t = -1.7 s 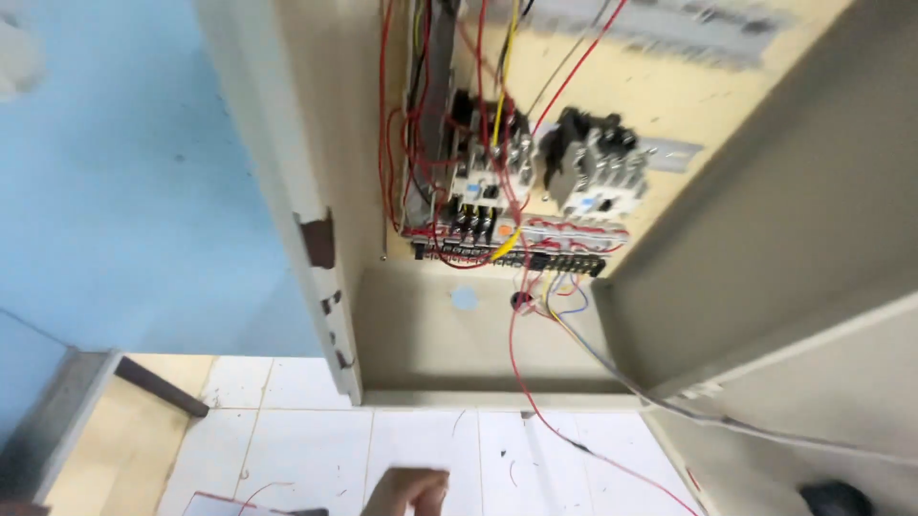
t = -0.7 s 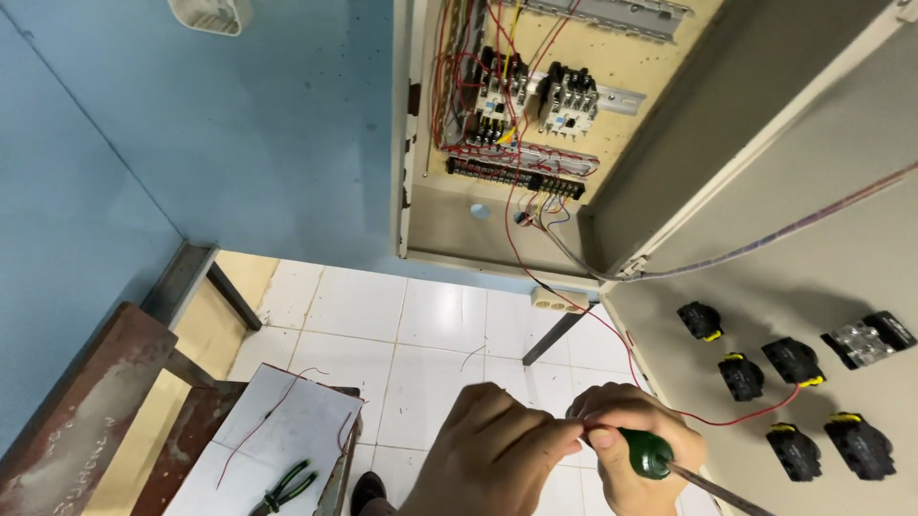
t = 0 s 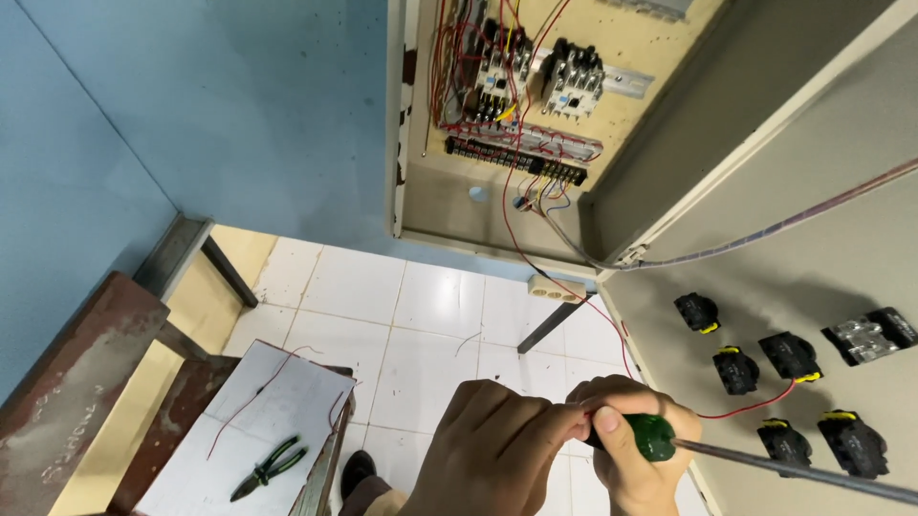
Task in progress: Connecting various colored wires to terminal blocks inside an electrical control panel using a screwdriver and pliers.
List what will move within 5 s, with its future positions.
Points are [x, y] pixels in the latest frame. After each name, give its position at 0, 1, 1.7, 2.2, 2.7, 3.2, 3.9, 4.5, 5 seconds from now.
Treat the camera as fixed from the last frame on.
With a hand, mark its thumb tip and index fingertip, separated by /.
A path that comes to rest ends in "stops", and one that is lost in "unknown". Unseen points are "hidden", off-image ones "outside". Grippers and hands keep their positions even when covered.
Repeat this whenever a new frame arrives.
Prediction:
green and black screwdriver: [703, 449] [613, 330] [535, 258] [545, 240] [597, 249] [608, 304] [590, 315] [579, 322] [571, 337]
short red wire: [588, 414] [532, 325] [465, 263] [482, 241] [499, 149] [503, 135] [510, 135] [507, 133] [509, 142]
left hand: [559, 413]/[577, 421] [515, 320]/[517, 325] [450, 265]/[446, 264] [466, 238]/[463, 243] [497, 157]/[497, 152] [500, 141]/[502, 134] [503, 139]/[506, 130] [502, 136]/[504, 127] [507, 144]/[505, 138]
right hand: [601, 412]/[591, 410] [540, 328]/[538, 338] [477, 266]/[477, 279] [491, 244]/[492, 253] [538, 256]/[540, 253] [555, 300]/[554, 301] [544, 307]/[544, 309] [534, 316]/[534, 318] [530, 332]/[530, 328]

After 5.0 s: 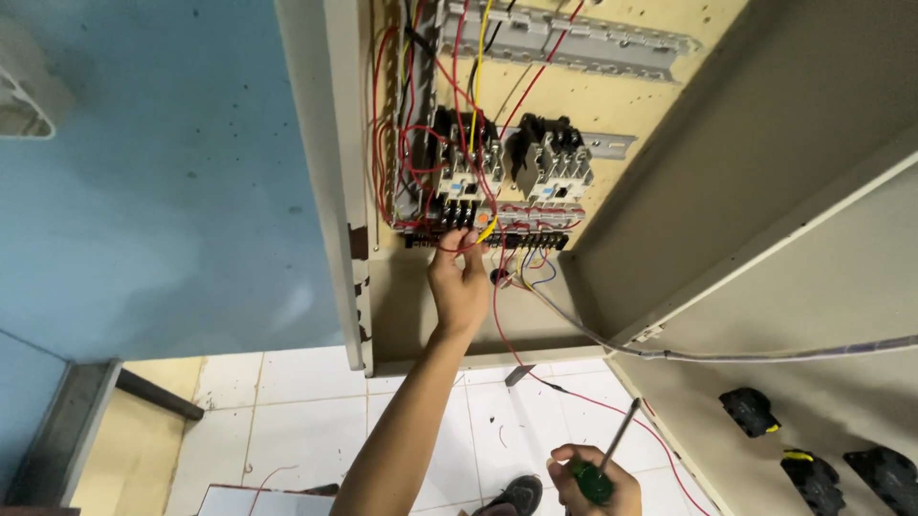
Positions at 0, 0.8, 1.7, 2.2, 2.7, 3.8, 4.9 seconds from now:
green and black screwdriver: [604, 462] [638, 428] [678, 408] [679, 376] [680, 392] [683, 442] [679, 473]
short red wire: [476, 238] [508, 288] [575, 386] [569, 384] [572, 388] [569, 395] [463, 252]
left hand: [474, 241]/[470, 233] [497, 300]/[499, 293] [563, 386]/[564, 384] [558, 388]/[563, 388] [563, 393]/[571, 387] [558, 398]/[551, 424] [466, 261]/[466, 251]
right hand: [552, 462]/[553, 458] [560, 427]/[561, 415] [577, 394]/[584, 391] [596, 382]/[588, 364] [582, 379]/[583, 386] [585, 399]/[580, 399] [604, 458]/[601, 455]

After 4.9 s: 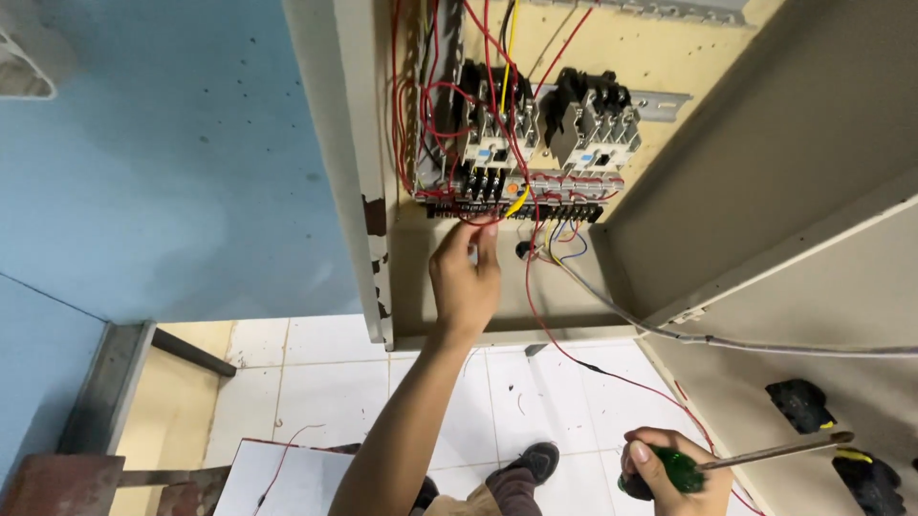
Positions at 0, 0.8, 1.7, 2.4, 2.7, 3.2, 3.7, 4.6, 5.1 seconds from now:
green and black screwdriver: [714, 463] [712, 476] [691, 479] [672, 480] [669, 483] [654, 480] [608, 382] [566, 312] [567, 309]
short red wire: [489, 221] [497, 207] [498, 208] [501, 206] [495, 208] [496, 206] [497, 208] [503, 209] [508, 209]
left hand: [491, 231]/[492, 221] [491, 216]/[491, 201] [496, 214]/[491, 204] [496, 216]/[492, 203] [492, 214]/[487, 204] [497, 219]/[488, 204] [496, 218]/[486, 203] [501, 214]/[494, 201] [507, 217]/[504, 204]
right hand: [632, 442]/[628, 439] [633, 453]/[632, 454] [617, 458]/[617, 457] [604, 463]/[604, 462] [603, 465]/[603, 465] [593, 464]/[592, 467] [616, 446]/[641, 406] [582, 367]/[576, 345] [577, 402]/[596, 382]

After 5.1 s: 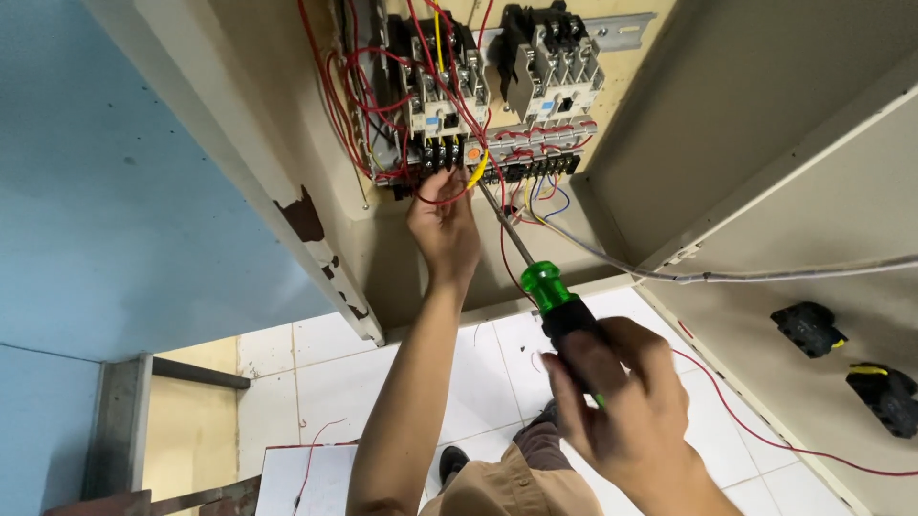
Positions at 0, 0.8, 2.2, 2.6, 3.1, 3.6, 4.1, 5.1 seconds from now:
short red wire: [468, 173] [470, 190] [475, 191] stops
right hand: [561, 369]/[577, 346] [556, 379]/[628, 335] [563, 356]/[570, 333] [572, 356]/[597, 332] [577, 360]/[610, 356] [559, 365]/[583, 373] [534, 371]/[582, 339] [553, 359]/[589, 368]

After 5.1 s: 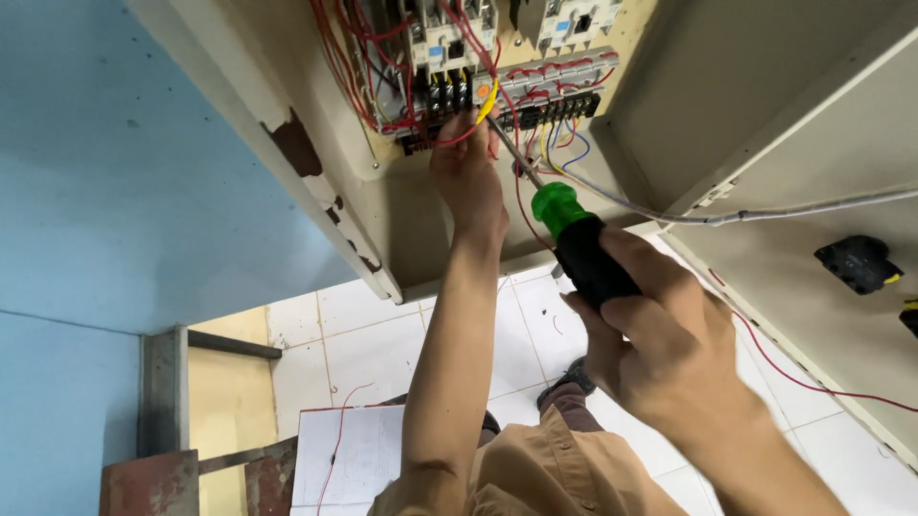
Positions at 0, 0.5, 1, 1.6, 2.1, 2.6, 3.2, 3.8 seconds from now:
green and black screwdriver: [552, 202] [565, 200] [554, 221] [552, 220] [589, 257] [626, 326] [636, 311] [626, 337]
short red wire: [491, 140] [491, 139] [480, 143] [490, 140] [491, 136] [491, 136] [499, 121] [515, 139]
left hand: [480, 118]/[489, 113] [481, 117]/[491, 106] [472, 130]/[469, 117] [472, 130]/[483, 117] [471, 77]/[491, 101] [458, 95]/[454, 95] [477, 102]/[491, 114] [489, 97]/[487, 102]
right hand: [576, 298]/[615, 305] [570, 297]/[616, 258] [580, 285]/[608, 253] [555, 292]/[581, 275] [613, 332]/[619, 336] [669, 339]/[665, 366] [677, 337]/[679, 346] [670, 366]/[665, 370]

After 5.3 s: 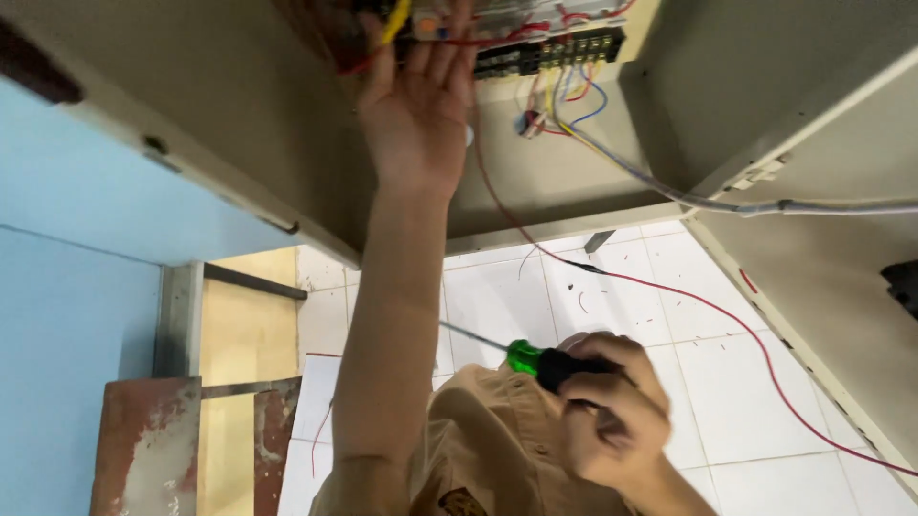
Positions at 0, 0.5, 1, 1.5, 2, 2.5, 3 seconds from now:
green and black screwdriver: [522, 355] [538, 350] [488, 350] [469, 342] [470, 355] [487, 359] [475, 364]
left hand: [386, 44]/[377, 12] [372, 37]/[377, 14] [407, 40]/outside [447, 48]/outside [480, 26]/outside outside outside
right hand: [584, 388]/[566, 390] [607, 410]/[620, 362] [564, 402]/[563, 352] [530, 390]/[546, 333] [526, 408]/[530, 352] [547, 371]/[538, 363] [525, 405]/[521, 361]

